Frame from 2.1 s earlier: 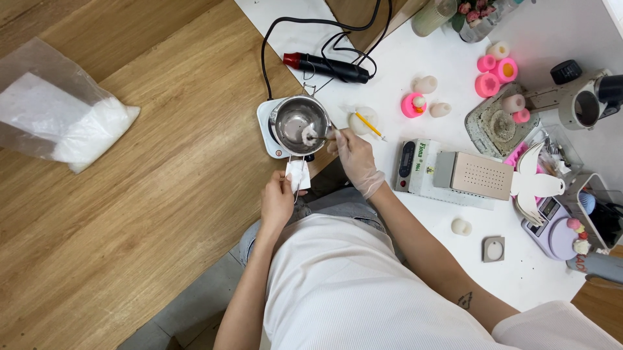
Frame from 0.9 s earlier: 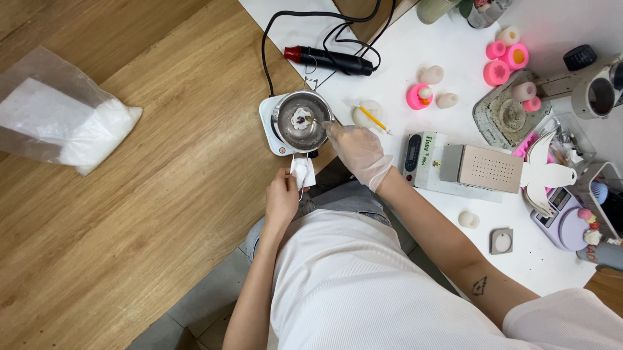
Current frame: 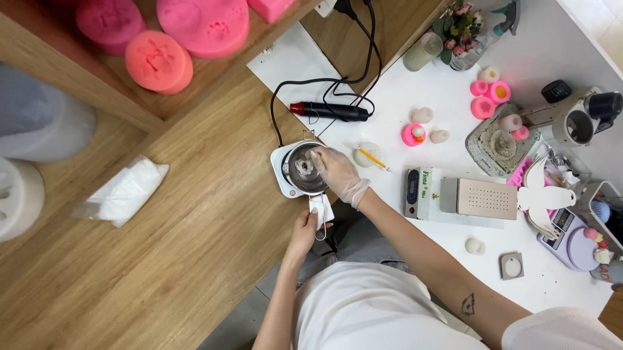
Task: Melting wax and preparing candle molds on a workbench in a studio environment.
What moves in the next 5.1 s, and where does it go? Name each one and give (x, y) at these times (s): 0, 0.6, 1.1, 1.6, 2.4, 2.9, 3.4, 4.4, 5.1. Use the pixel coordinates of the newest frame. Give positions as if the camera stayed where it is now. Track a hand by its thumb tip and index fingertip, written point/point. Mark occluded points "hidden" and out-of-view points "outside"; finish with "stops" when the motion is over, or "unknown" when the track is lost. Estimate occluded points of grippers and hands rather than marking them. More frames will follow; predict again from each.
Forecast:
small gold metal spoon: (312, 163) (310, 166) (326, 179) (332, 180) (327, 183) (325, 178) stops
steel melting pot with wire handle: (309, 167) (306, 165) (310, 173) stops
right hand: (315, 154)/(314, 152) (315, 161)/(316, 159) (330, 172)/(327, 173) (336, 178)/(332, 179) (329, 179)/(326, 176) (331, 175)/(330, 177) (326, 173)/(324, 175) (325, 176)/(323, 171) (325, 178)/(323, 174)

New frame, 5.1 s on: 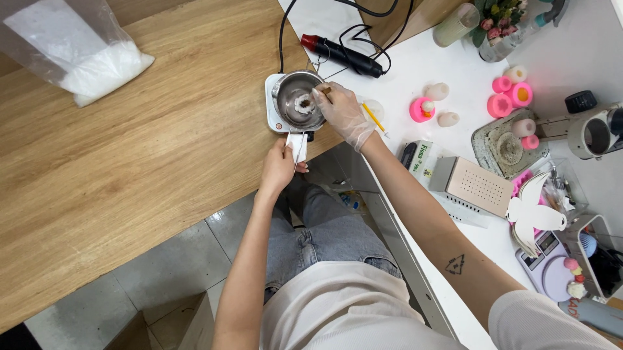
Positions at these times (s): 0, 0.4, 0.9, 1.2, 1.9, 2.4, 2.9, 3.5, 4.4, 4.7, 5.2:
small gold metal spoon: (313, 98) (312, 100) (311, 103) (314, 93) (313, 97) (316, 91) (314, 93) (327, 86) (322, 105) (319, 116) (318, 103)
right hand: (314, 94)/(314, 95) (314, 90)/(311, 99) (312, 91)/(310, 99) (312, 90)/(310, 91) (309, 90)/(308, 96) (310, 87)/(315, 92) (308, 88)/(312, 96) (330, 80)/(326, 84) (351, 91)/(336, 103) (339, 98)/(331, 110) (335, 95)/(329, 104)

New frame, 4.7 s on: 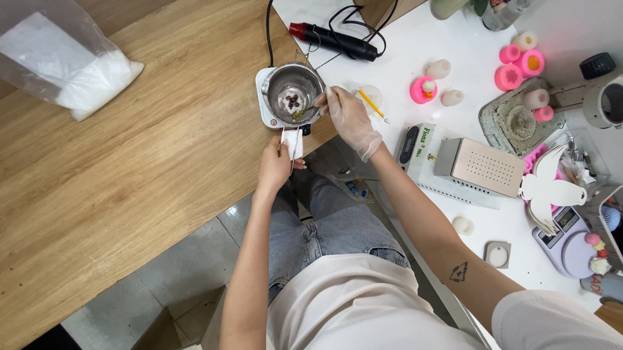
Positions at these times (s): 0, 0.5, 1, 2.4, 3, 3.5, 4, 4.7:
small gold metal spoon: (311, 109) (308, 97) (309, 99) (299, 90) (296, 99) (300, 99) (298, 102) (294, 94)
right hand: (329, 88)/(323, 101) (324, 86)/(320, 95) (317, 87)/(318, 97) (302, 73)/(306, 87) (299, 75)/(304, 89) (307, 80)/(308, 93) (305, 80)/(308, 87) (301, 80)/(304, 90)

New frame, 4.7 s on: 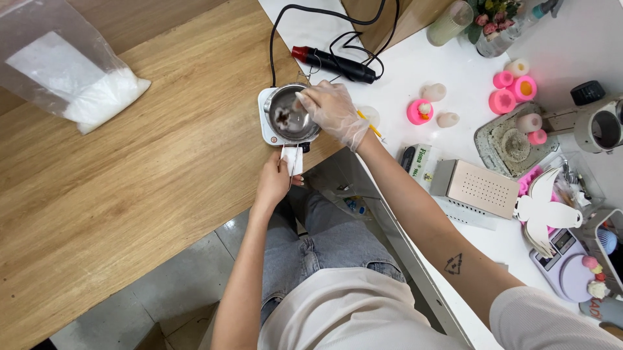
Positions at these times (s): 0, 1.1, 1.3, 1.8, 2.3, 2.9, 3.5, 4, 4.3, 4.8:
small gold metal spoon: (294, 109) (297, 109) (300, 107) (300, 109) (305, 113) (305, 109) (304, 108) (301, 107) (301, 113) (308, 106)
right hand: (301, 96)/(304, 106) (301, 100)/(304, 107) (302, 97)/(306, 104) (304, 96)/(308, 109) (305, 98)/(308, 107) (309, 96)/(313, 106) (305, 97)/(307, 103) (306, 94)/(307, 105) (305, 95)/(307, 107) (319, 92)/(319, 102)

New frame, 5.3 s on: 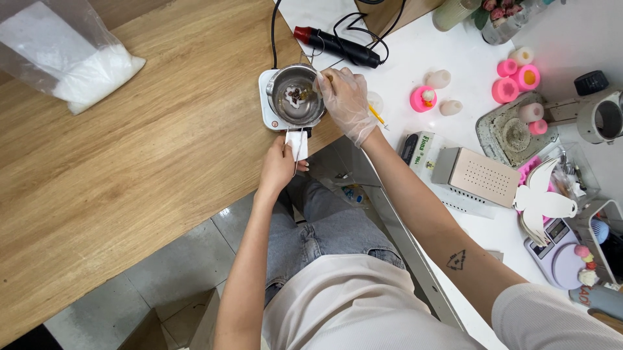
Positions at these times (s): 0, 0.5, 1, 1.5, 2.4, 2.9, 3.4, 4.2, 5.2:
small gold metal spoon: (312, 91) (310, 88) (306, 85) (308, 85) (303, 90) (302, 96) (303, 93) (301, 94) (300, 96)
right hand: (320, 78)/(320, 88) (314, 79)/(317, 86) (315, 73)/(315, 82) (317, 69)/(318, 73) (305, 77)/(308, 83) (306, 81)/(310, 85) (304, 80)/(307, 82) (299, 80)/(305, 83) (297, 88)/(300, 88)

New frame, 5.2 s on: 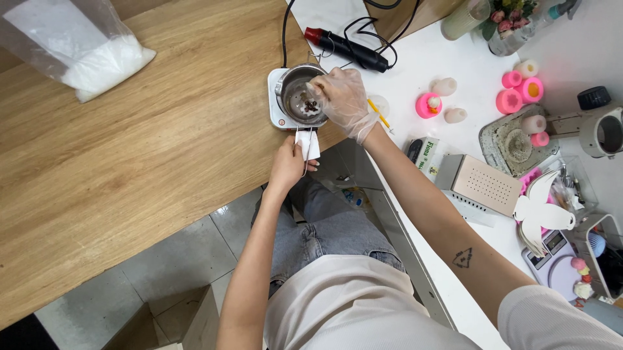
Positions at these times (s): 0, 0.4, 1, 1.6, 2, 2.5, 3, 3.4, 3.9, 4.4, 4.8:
right hand: (309, 86)/(313, 86) (307, 91)/(314, 92) (309, 92)/(313, 91) (320, 81)/(319, 83) (331, 73)/(330, 86) (318, 79)/(319, 84) (310, 81)/(313, 80) (310, 76)/(312, 77) (316, 73)/(318, 79) (323, 68)/(324, 76) (325, 71)/(327, 77)

